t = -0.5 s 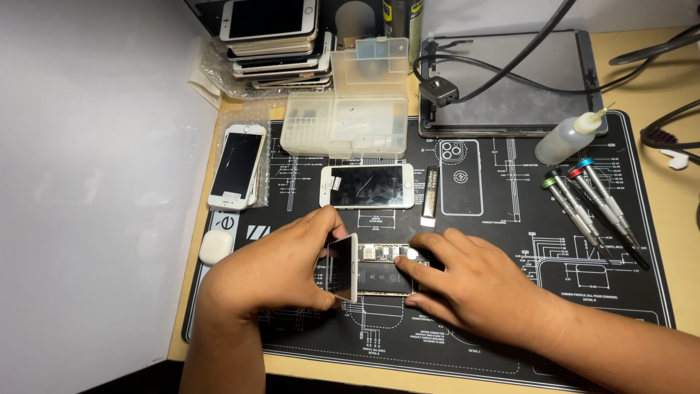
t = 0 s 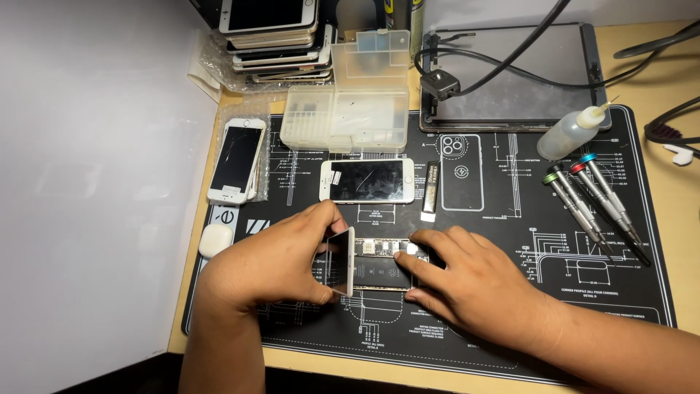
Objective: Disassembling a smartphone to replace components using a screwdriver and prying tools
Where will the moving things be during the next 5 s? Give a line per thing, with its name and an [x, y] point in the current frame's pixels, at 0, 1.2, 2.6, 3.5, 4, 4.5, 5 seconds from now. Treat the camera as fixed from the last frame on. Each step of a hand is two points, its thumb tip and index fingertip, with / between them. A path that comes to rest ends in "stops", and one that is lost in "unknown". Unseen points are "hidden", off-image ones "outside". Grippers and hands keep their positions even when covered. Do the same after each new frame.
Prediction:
white smartphone with hinged-open screen: [364, 264] [362, 265] [365, 268] [384, 269] [376, 267] [371, 268] [369, 268]
left hand: [333, 299]/[338, 242] [328, 304]/[332, 242] [340, 302]/[347, 238] [371, 301]/[366, 243] [350, 298]/[357, 233] [345, 296]/[359, 243] [334, 297]/[344, 245]
right hand: [405, 293]/[401, 254] [408, 294]/[417, 255] [412, 299]/[415, 246] [408, 308]/[409, 228] [410, 298]/[405, 233] [427, 309]/[435, 241] [599, 177]/[616, 186]

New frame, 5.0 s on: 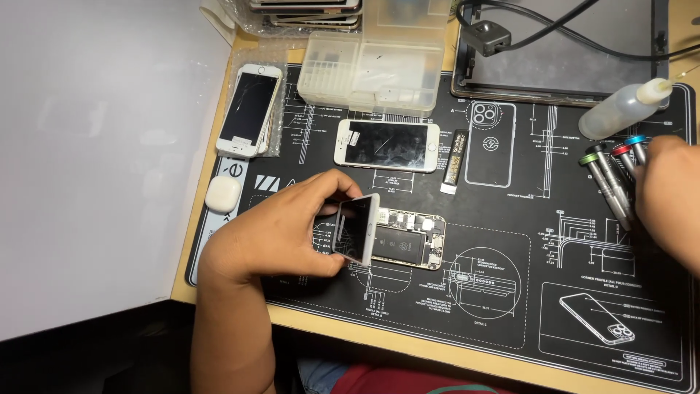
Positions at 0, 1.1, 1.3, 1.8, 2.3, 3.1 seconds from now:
white smartphone with hinged-open screen: [383, 234] [380, 233] [376, 232] [369, 232] stops
red-capped precision screwdriver: [630, 167] [511, 219] [468, 217] [421, 223] [419, 223] [410, 229]
right hand: [636, 163]/[652, 174] [493, 235]/[516, 205] [465, 237]/[512, 199] [431, 231]/[446, 222] [429, 232]/[444, 223] [433, 239]/[432, 233]

